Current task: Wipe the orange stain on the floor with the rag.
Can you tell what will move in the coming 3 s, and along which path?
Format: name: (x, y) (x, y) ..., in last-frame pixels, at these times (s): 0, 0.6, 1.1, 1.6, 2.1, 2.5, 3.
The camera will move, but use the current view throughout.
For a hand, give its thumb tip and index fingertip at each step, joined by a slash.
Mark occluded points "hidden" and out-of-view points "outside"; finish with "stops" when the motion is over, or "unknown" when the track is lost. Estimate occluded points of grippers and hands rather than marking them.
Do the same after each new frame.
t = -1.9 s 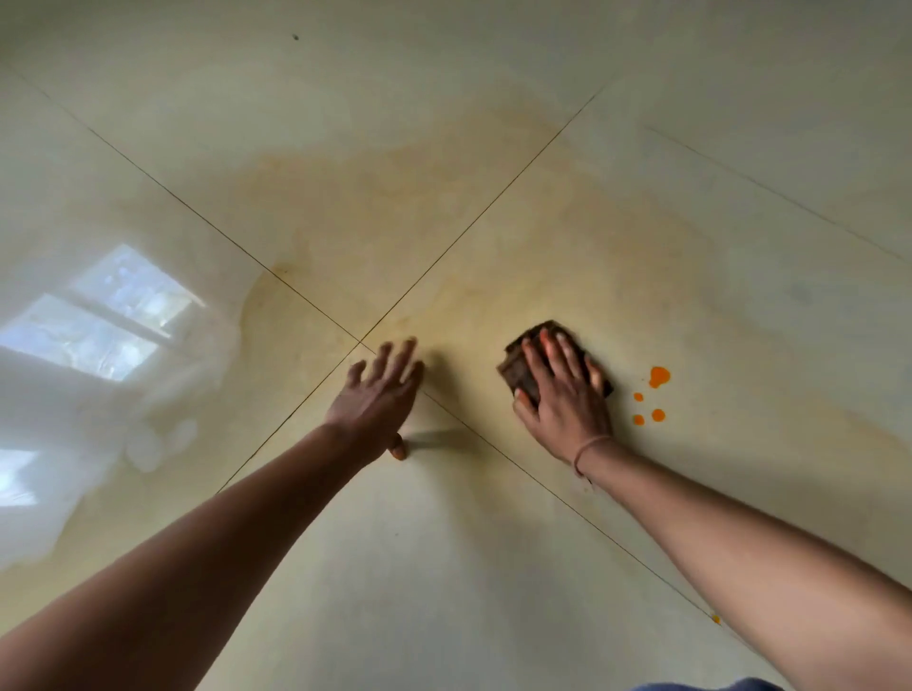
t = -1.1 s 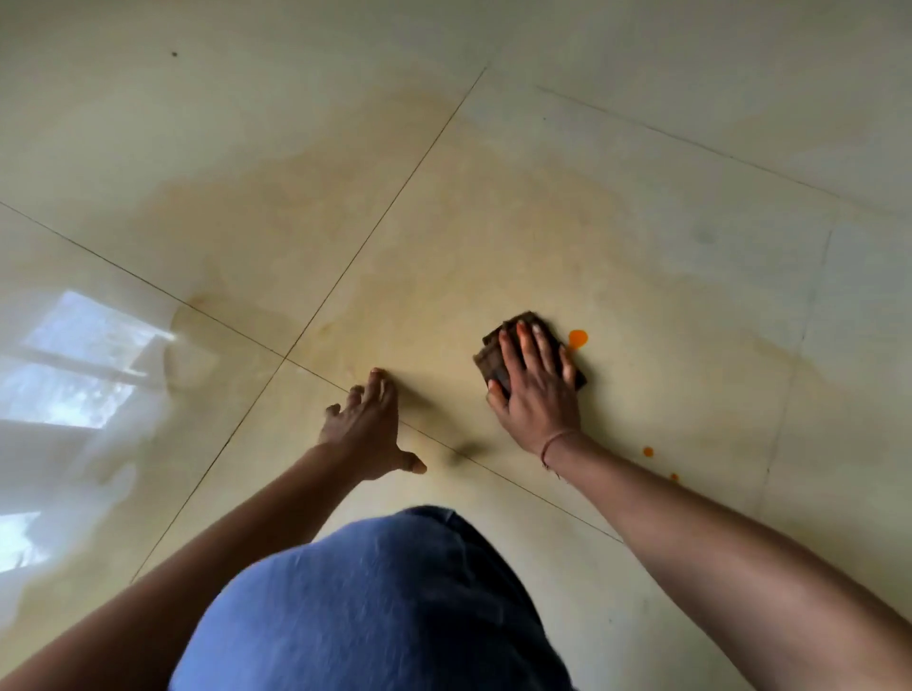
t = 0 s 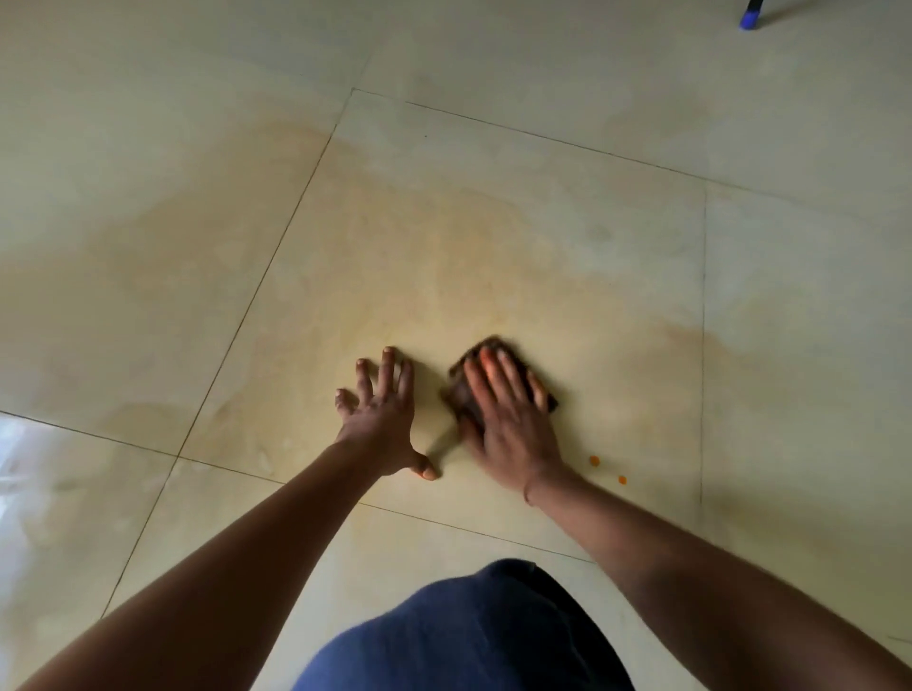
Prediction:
dark brown checked rag: (496, 385) (547, 361) (537, 397) (605, 509) (621, 498) (603, 502) (453, 494)
left hand: (434, 478)/(401, 357) (435, 479)/(403, 358) (430, 481)/(421, 359) (510, 533)/(509, 400) (510, 536)/(512, 400) (510, 532)/(510, 403) (354, 500)/(305, 384)
right hand: (467, 419)/(479, 360) (510, 385)/(524, 335) (503, 428)/(517, 372) (564, 538)/(583, 477) (579, 518)/(608, 467) (558, 521)/(590, 468) (427, 548)/(420, 476)

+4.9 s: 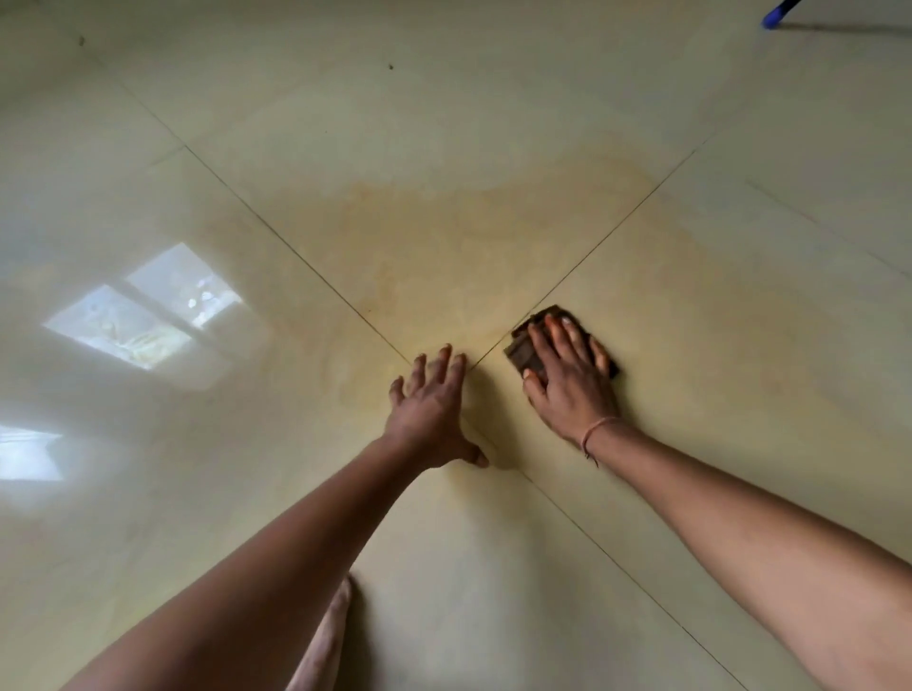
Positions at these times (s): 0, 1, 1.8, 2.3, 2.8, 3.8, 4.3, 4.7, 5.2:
dark brown checked rag: (560, 352) (825, 517) outside outside (832, 512) (516, 436) (750, 470) (747, 658) hidden
left hand: (484, 461)/(458, 347) (724, 574)/(730, 452) (742, 620)/(777, 490) (763, 662)/(827, 547) (650, 523)/(658, 414) (441, 438)/(430, 367) (630, 463)/(644, 404) (699, 615)/(689, 550) unknown
right hand: (529, 373)/(536, 326) (774, 521)/(812, 479) (867, 688)/outside outside (776, 501)/(819, 473) (499, 477)/(482, 421) (718, 472)/(727, 431) (767, 648)/(757, 627) unknown

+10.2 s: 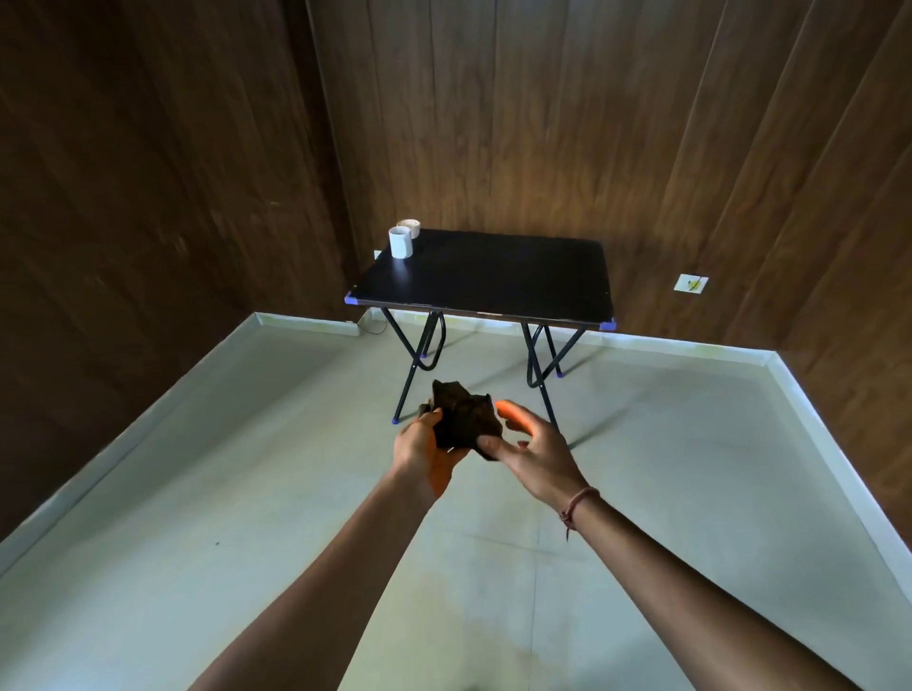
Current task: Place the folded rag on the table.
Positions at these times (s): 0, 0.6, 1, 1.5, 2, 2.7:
dark brown checked rag: (463, 419) (548, 306) (562, 283) (564, 303) (566, 293) (564, 304)
left hand: (443, 416)/(451, 411) (538, 311)/(534, 305) (549, 288)/(545, 281) (551, 302)/(548, 300) (559, 291)/(556, 294) (554, 308)/(554, 307)
right hand: (477, 438)/(491, 404) (560, 309)/(566, 299) (577, 287)/(580, 280) (577, 306)/(580, 309) (574, 294)/(574, 293) (577, 299)/(583, 308)

